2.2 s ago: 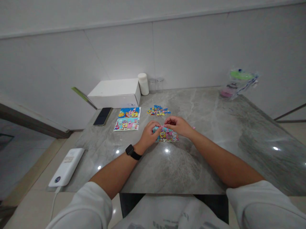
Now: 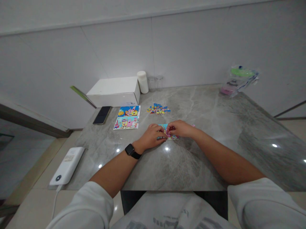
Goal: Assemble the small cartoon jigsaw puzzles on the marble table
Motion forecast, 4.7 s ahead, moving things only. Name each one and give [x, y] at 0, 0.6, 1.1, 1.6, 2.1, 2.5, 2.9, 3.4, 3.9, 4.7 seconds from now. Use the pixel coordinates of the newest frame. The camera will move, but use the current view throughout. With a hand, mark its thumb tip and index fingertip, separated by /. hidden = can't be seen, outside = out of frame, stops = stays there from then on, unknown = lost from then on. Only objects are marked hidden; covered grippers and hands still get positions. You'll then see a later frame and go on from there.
pink jigsaw piece: [194, 125] [194, 125] [194, 125] [194, 125] [188, 127] [171, 123] [163, 126] [163, 125] [164, 128] [170, 129]
left hand: [166, 140]/[168, 139] [166, 140]/[170, 138] [166, 139]/[170, 137] [165, 136]/[167, 134] [165, 136]/[167, 134] [165, 132]/[165, 130] [162, 127]/[161, 128] [161, 127]/[161, 128] [163, 128]/[163, 130] [166, 136]/[167, 134]
right hand: [170, 134]/[168, 134] [170, 133]/[168, 133] [174, 123]/[172, 123] [195, 127]/[192, 123] [189, 129]/[189, 127] [169, 125]/[170, 123] [163, 128]/[164, 124] [166, 126]/[164, 124] [164, 129]/[164, 127] [172, 129]/[171, 130]

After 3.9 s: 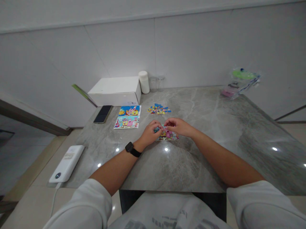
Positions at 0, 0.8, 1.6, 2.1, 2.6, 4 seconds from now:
pink jigsaw piece: [164, 128] [170, 129] [170, 131] [169, 132] [169, 132] hidden
left hand: [163, 129]/[163, 130] [166, 136]/[167, 135] [167, 141]/[169, 140] [167, 141]/[169, 140] [167, 141]/[169, 140] [151, 140]/[152, 132]
right hand: [164, 129]/[164, 127] [173, 130]/[171, 131] [173, 134]/[171, 134] [173, 134]/[171, 133] [172, 134]/[172, 133] [178, 138]/[175, 132]

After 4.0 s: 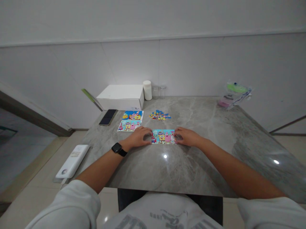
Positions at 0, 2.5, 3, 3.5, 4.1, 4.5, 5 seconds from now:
assembled turquoise cartoon jigsaw puzzle: [164, 137] [204, 124] stops
left hand: [152, 143]/[153, 136] [195, 130]/[195, 124] [195, 130]/[195, 124] [193, 129]/[195, 124] [144, 121]/[145, 118] [132, 127]/[132, 124] [131, 132]/[131, 127]
right hand: [177, 143]/[174, 137] [217, 130]/[211, 124] [217, 130]/[212, 124] [217, 130]/[212, 124] [185, 130]/[180, 127] [157, 135]/[153, 134] [140, 121]/[139, 118]

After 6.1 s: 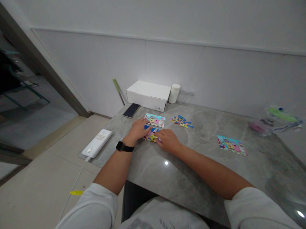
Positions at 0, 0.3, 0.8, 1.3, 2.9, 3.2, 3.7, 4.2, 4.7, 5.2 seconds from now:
dark blue cartoon picture card: [153, 134] [153, 134] [154, 126] [155, 125] stops
turquoise cartoon picture card: [155, 120] [154, 119] [155, 115] stops
pile of blue and yellow jigsaw pieces: [182, 122] [182, 122] [182, 122] [182, 122] [184, 130] [189, 131] [189, 130] stops
left hand: [150, 127]/[149, 123] [149, 134]/[148, 129] [153, 127]/[152, 123] [153, 128]/[153, 124] unknown
right hand: [156, 139]/[155, 136] [160, 128]/[158, 127] [160, 122]/[159, 120] [160, 122]/[159, 120] [188, 134]/[185, 127] [193, 133]/[192, 128] [196, 137]/[193, 133] [194, 138]/[192, 133] [201, 137]/[198, 134] [202, 136]/[197, 135]

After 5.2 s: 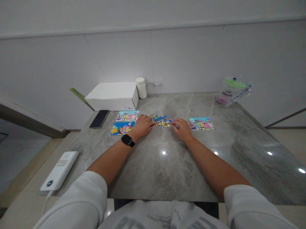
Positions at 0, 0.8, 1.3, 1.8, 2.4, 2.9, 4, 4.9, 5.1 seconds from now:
yellow and blue jigsaw piece: hidden hidden [149, 116] [149, 120] [151, 131] [157, 135] [157, 137] [149, 142] [149, 142]
left hand: [153, 127]/[155, 126] [149, 116]/[149, 117] [148, 117]/[148, 117] [148, 122]/[147, 122] [152, 130]/[151, 130] [157, 137]/[156, 136] [157, 140]/[158, 136] [147, 144]/[148, 142] [147, 143]/[149, 142]
right hand: [174, 125]/[170, 125] [174, 125]/[170, 125] [174, 124]/[170, 124] [174, 125]/[170, 125] [171, 127]/[167, 123] [159, 134]/[159, 136] [158, 137]/[160, 138] [170, 126]/[170, 119] [171, 125]/[171, 120]

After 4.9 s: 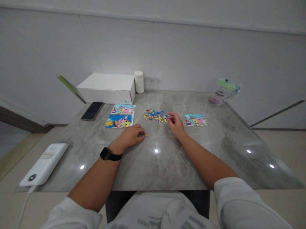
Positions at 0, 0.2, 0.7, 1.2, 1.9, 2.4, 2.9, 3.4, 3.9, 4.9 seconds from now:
yellow patterned jigsaw piece: hidden hidden hidden [164, 122] [163, 125] [160, 133] [163, 135] [163, 137] stops
yellow jigsaw piece: hidden hidden hidden hidden hidden hidden [165, 123] [165, 123] [166, 125] [165, 137]
left hand: [144, 137]/[145, 136] [144, 137]/[145, 136] [140, 124]/[142, 122] [141, 125]/[144, 123] [145, 128]/[148, 127] [145, 129]/[148, 127] [146, 138]/[147, 135] [146, 134]/[145, 133] [145, 129]/[146, 129] [160, 146]/[164, 142]
right hand: [168, 120]/[168, 114] [168, 119]/[169, 114] [171, 117]/[171, 114] [165, 125]/[163, 124] [163, 127]/[163, 126] [160, 134]/[158, 132] [163, 138]/[163, 136] [169, 124]/[167, 122] [167, 125]/[165, 124] [167, 137]/[166, 137]

